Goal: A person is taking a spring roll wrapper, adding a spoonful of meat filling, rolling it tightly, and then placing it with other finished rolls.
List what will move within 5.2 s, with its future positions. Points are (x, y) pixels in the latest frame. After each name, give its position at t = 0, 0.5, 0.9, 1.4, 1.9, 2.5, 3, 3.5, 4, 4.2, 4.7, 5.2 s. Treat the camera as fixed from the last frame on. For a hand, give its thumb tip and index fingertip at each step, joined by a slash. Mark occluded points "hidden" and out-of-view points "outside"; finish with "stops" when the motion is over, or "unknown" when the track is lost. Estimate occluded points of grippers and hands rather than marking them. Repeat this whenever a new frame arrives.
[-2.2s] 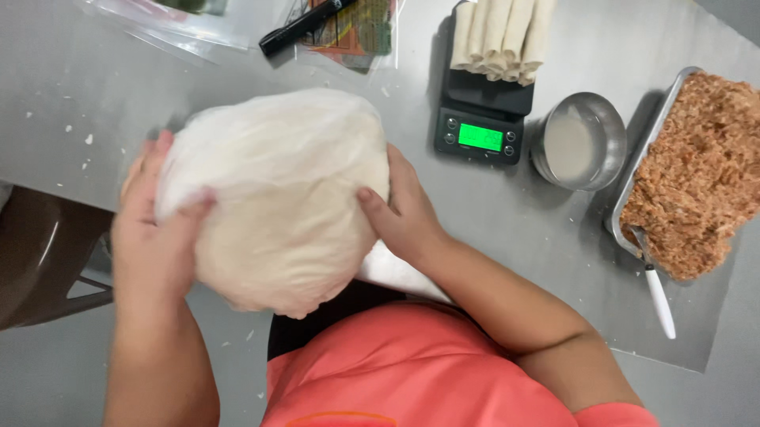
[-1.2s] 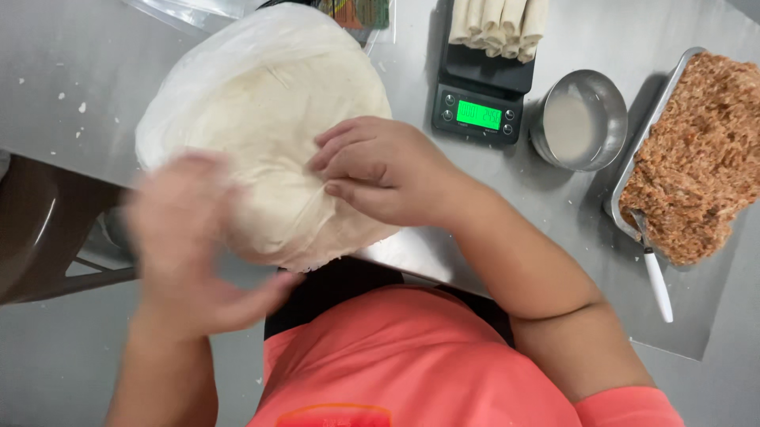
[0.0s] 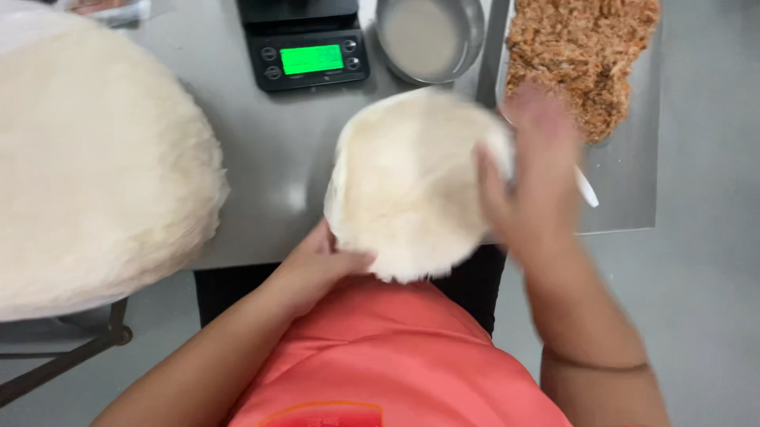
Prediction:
thin spring roll wrapper with a dark speck: (416, 184) (410, 199) (413, 192) (415, 191) (415, 192) (411, 177) (451, 176) (439, 204) (377, 181) (379, 175) (393, 178) (386, 177)
round pale wrapper sheet: hidden hidden hidden hidden hidden hidden (322, 237) (113, 187) stops
left hand: (369, 251)/(365, 221) (346, 252)/(354, 240) (353, 245)/(352, 241) (375, 261)/(362, 241) (368, 248)/(368, 239) (369, 214)/(362, 208) (255, 194)/(239, 191) (348, 223)/(354, 204) (320, 237)/(324, 224) (349, 260)/(348, 253) (354, 255)/(354, 249) (349, 257)/(339, 270)
right hand: (473, 158)/(491, 114) (420, 237)/(411, 213) (376, 251)/(378, 253) (380, 254)/(381, 255) (395, 249)/(397, 243) (407, 222)/(401, 189) (503, 139)/(501, 163) (450, 250)/(457, 242) (384, 232)/(386, 185) (383, 232)/(386, 185) (376, 223)/(378, 229) (393, 195)/(387, 189)

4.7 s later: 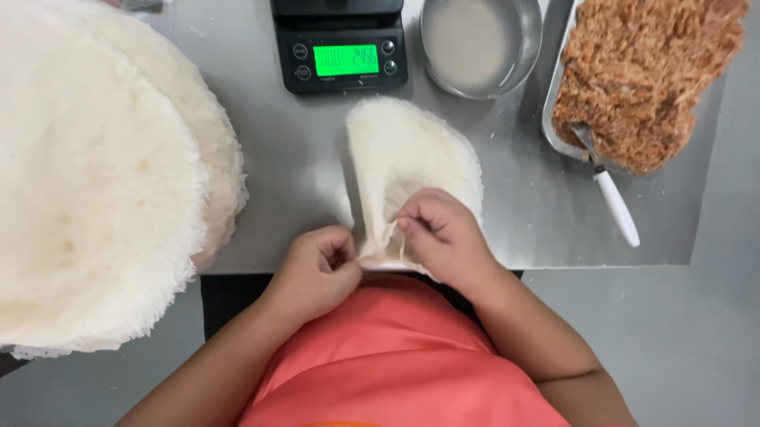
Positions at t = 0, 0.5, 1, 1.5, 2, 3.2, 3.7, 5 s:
thin spring roll wrapper with a dark speck: (413, 184) (405, 183) (397, 188) (390, 187) (425, 203) (436, 224) (419, 179) (411, 165)
round pale wrapper sheet: hidden hidden (376, 272) (368, 250) (360, 224) (126, 197) stops
white-handled fork: (606, 183) (606, 183) (606, 183) (606, 183) (606, 183) (606, 183) (606, 183) (647, 184)
left hand: (364, 265)/(364, 258) (360, 269)/(348, 281) (352, 262)/(339, 275) (337, 215)/(330, 201) (364, 191)/(360, 175) (393, 284)/(405, 274) (349, 174)/(345, 157) (442, 286)/(458, 245)
right hand: (391, 234)/(392, 240) (412, 203)/(405, 196) (382, 234)/(368, 217) (413, 216)/(409, 207) (448, 213)/(445, 192) (475, 296)/(468, 269) (452, 217)/(458, 186) (635, 190)/(637, 196)

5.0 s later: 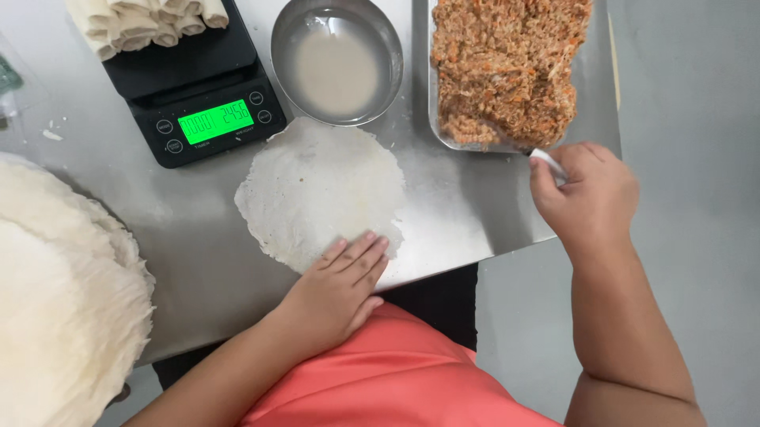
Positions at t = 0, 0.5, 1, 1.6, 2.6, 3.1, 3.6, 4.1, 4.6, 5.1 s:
thin spring roll wrapper with a dark speck: (321, 196) (321, 196) (321, 196) (321, 196) (321, 196) (321, 196) (321, 196) (327, 200) (308, 177) (318, 185)
white-handled fork: (546, 160) (517, 162) (542, 156) (398, 232) (408, 226) (539, 174) (406, 228) (538, 149) (516, 159) (516, 159)
small portion of meat filling: (469, 129) (469, 133) (473, 131) (340, 219) (335, 218) (340, 218) (340, 222) (342, 221) hidden hidden
left hand: (383, 308)/(390, 262) (359, 320)/(375, 291) (358, 326)/(365, 294) (346, 317)/(354, 290) (335, 293)/(342, 275) (327, 294)/(330, 280) (324, 301)/(317, 288) (342, 291)/(340, 288) (352, 251)/(354, 213) (334, 237)/(331, 227)
right hand: (541, 166)/(546, 171) (525, 175)/(532, 178) (547, 165)/(552, 169) (414, 245)/(420, 234) (427, 248)/(429, 235) (551, 193)/(561, 186) (421, 241)/(420, 230) (555, 174)/(553, 160) (361, 193)/(357, 190) (371, 225)/(368, 218)

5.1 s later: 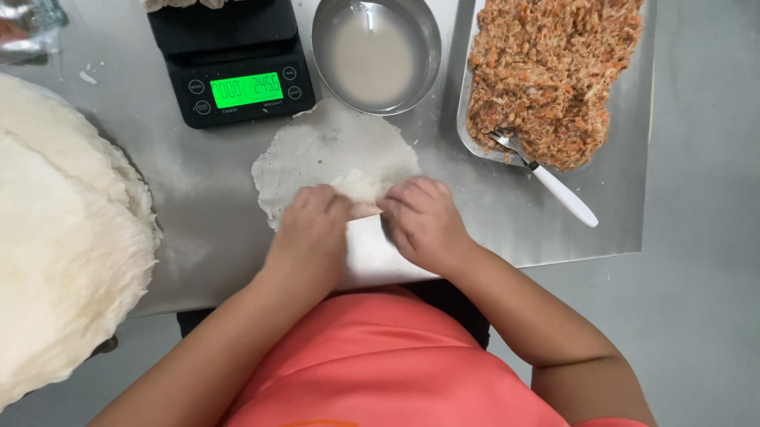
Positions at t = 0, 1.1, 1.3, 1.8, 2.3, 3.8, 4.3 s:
thin spring roll wrapper with a dark speck: (338, 172) (323, 210) (340, 206) (332, 204) (333, 204) (329, 188) (329, 183)
left hand: (345, 225)/(343, 216) (288, 265)/(265, 288) (322, 258)/(319, 250) (339, 267)/(343, 247) (334, 254)/(340, 251) (331, 236)/(336, 223) (327, 221)/(334, 199)
right hand: (384, 219)/(383, 212) (349, 253)/(335, 228) (335, 265)/(324, 239) (354, 274)/(339, 247) (355, 177)/(374, 108) (358, 224)/(351, 208) (343, 217)/(332, 192)

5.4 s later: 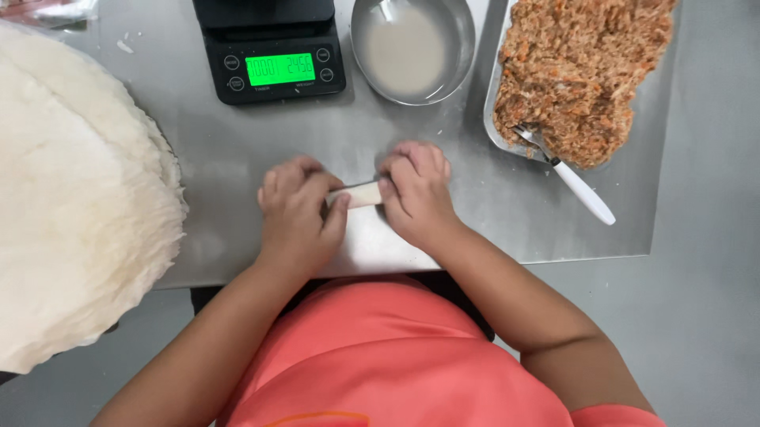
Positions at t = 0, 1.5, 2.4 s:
thin spring roll wrapper with a dark speck: (356, 196) (330, 220) (330, 220)
left hand: (349, 209)/(339, 196) outside outside
right hand: (382, 187)/(383, 177) (294, 118)/(294, 44) outside

